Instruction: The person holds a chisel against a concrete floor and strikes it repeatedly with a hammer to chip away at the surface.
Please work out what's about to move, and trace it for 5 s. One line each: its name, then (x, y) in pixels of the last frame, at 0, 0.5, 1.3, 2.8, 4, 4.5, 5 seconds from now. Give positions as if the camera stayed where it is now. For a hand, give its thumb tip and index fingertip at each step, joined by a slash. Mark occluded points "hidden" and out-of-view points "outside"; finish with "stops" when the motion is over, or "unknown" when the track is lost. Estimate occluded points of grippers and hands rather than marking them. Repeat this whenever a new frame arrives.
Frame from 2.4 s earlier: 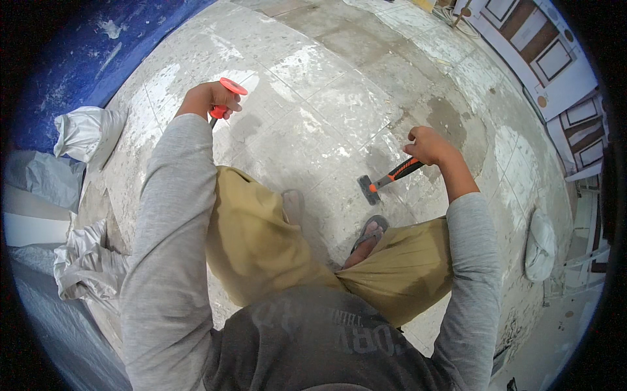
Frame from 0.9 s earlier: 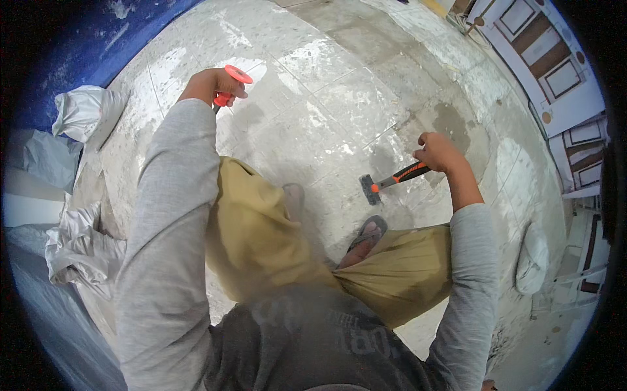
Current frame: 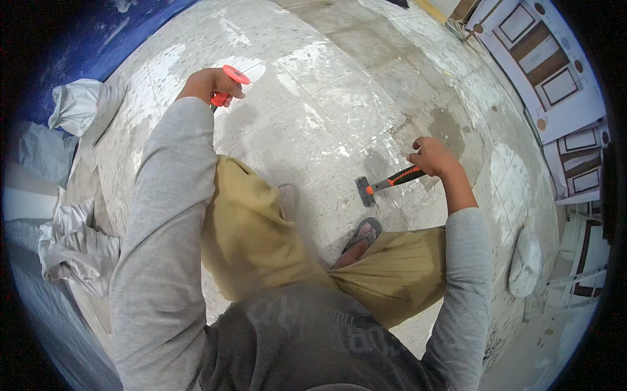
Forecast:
steel chisel with orange hand guard: (224, 94) (223, 93) (225, 92) (334, 90) (316, 78) (309, 94) (323, 117)
hammer with orange and black handle: (390, 182) (390, 181) (388, 181) (426, 169) (392, 187) (398, 196) (390, 199)
left hand: (243, 93)/(238, 87) (238, 96)/(233, 91) (238, 96)/(231, 97) (375, 99)/(370, 101) (308, 95)/(318, 88) (302, 114)/(295, 107) (331, 127)/(326, 118)
right hand: (411, 158)/(417, 150) (412, 156)/(419, 146) (415, 162)/(420, 152) (432, 154)/(437, 151) (419, 188)/(425, 180) (409, 206)/(408, 201) (397, 209)/(397, 206)

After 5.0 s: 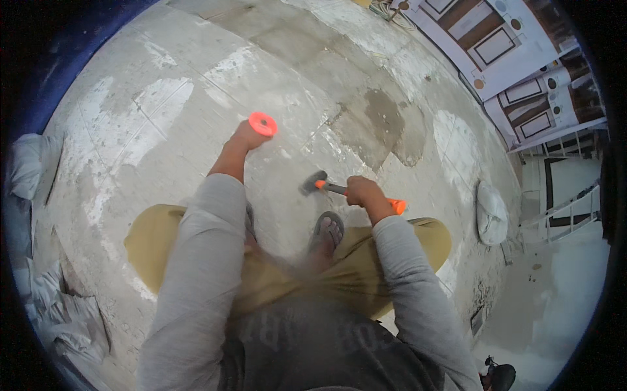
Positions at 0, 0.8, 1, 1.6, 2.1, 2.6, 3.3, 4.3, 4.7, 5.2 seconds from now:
steel chisel with orange hand guard: (261, 125) (259, 129) (240, 129) (279, 131) (316, 141) (298, 150) (289, 142) (280, 136) (287, 139) (292, 142)
hammer with orange and black handle: (343, 191) (302, 210) (296, 205) (296, 202) (320, 236) (312, 218) (309, 216) (363, 132) (339, 163) (317, 183)
left hand: (270, 134)/(264, 125) (269, 128)/(262, 126) (255, 126)/(247, 125) (294, 131)/(288, 127) (325, 140)/(319, 138) (303, 150)/(301, 147) (298, 140)/(290, 136) (288, 133)/(282, 129) (292, 138)/(287, 135) (298, 141)/(294, 139)
right hand: (352, 198)/(351, 195) (294, 206)/(294, 213) (294, 212)/(298, 212) (295, 214)/(299, 218) (299, 210)/(299, 213) (302, 212)/(303, 217) (300, 210)/(302, 214) (333, 148)/(334, 153) (332, 177)/(335, 185) (315, 191)/(318, 196)

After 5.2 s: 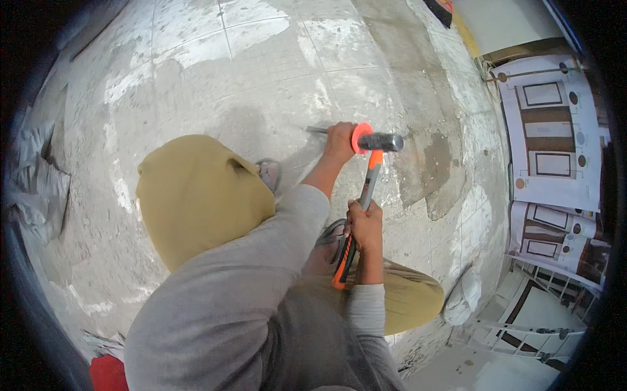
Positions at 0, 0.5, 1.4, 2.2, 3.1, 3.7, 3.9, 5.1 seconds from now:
steel chisel with orange hand guard: (356, 138) (367, 145) (346, 133) (348, 138) (353, 137) (352, 140) (351, 132) (347, 134)
hammer with orange and black handle: (365, 195) (426, 205) (366, 193) (528, 245) (480, 217) (382, 201) (401, 205) (469, 212)
right hand: (360, 202)/(359, 208) (410, 210)/(406, 214) (358, 199)/(357, 207) (500, 227)/(494, 228) (459, 224)/(455, 226) (368, 209)/(368, 214) (387, 212)/(385, 218) (446, 207)/(440, 212)

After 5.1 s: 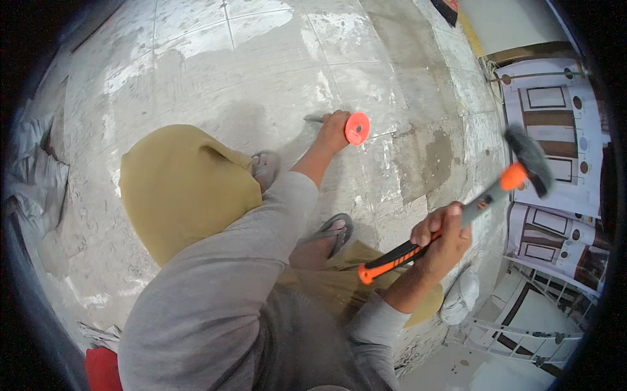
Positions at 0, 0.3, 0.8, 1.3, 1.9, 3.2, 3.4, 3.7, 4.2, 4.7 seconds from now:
steel chisel with orange hand guard: (350, 127) (343, 124) (349, 123) (345, 121) (348, 121) (338, 115) (327, 115) (346, 119) (333, 113) (344, 120)
hammer with orange and black handle: (473, 209) (357, 189) (413, 189) (378, 181) (466, 198) (413, 183) (348, 180) (389, 178) (439, 185) (371, 189)
left hand: (355, 129)/(352, 127) (348, 127)/(346, 123) (355, 126)/(353, 124) (352, 124)/(349, 119) (354, 123)/(352, 120) (344, 118)/(340, 111) (338, 118)/(334, 113) (351, 119)/(347, 117) (340, 114)/(336, 112) (352, 123)/(348, 119)
right hand: (450, 204)/(443, 208) (354, 192)/(353, 198) (401, 194)/(396, 200) (360, 185)/(360, 191) (445, 200)/(438, 206) (379, 182)/(379, 183) (339, 186)/(339, 191) (374, 186)/(372, 192) (415, 190)/(410, 195) (360, 192)/(360, 199)

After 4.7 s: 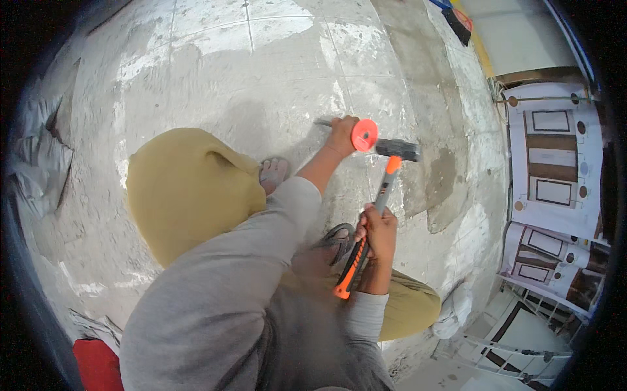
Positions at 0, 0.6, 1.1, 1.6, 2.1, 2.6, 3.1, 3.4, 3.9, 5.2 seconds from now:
steel chisel with orange hand guard: (357, 133) (360, 143) (358, 145) (378, 163) (365, 142) (368, 138) (369, 139) (363, 137) (375, 139) (370, 153)
hammer with orange and black handle: (379, 203) (445, 223) (369, 219) (413, 226) (427, 220) (411, 206) (413, 206) (462, 219) (387, 214) (435, 225)
left hand: (364, 137)/(360, 133) (364, 145)/(362, 143) (363, 149)/(361, 146) (381, 169)/(379, 163) (372, 147)/(370, 143) (372, 139)/(370, 136) (375, 142)/(372, 139) (370, 141)/(368, 137) (381, 145)/(377, 139) (375, 156)/(371, 152)
right hand: (368, 205)/(368, 212) (424, 222)/(419, 225) (361, 220)/(358, 228) (403, 227)/(398, 233) (412, 227)/(408, 230) (390, 206)/(386, 209) (402, 213)/(397, 220) (429, 211)/(424, 217) (377, 220)/(374, 228) (423, 230)/(417, 235)

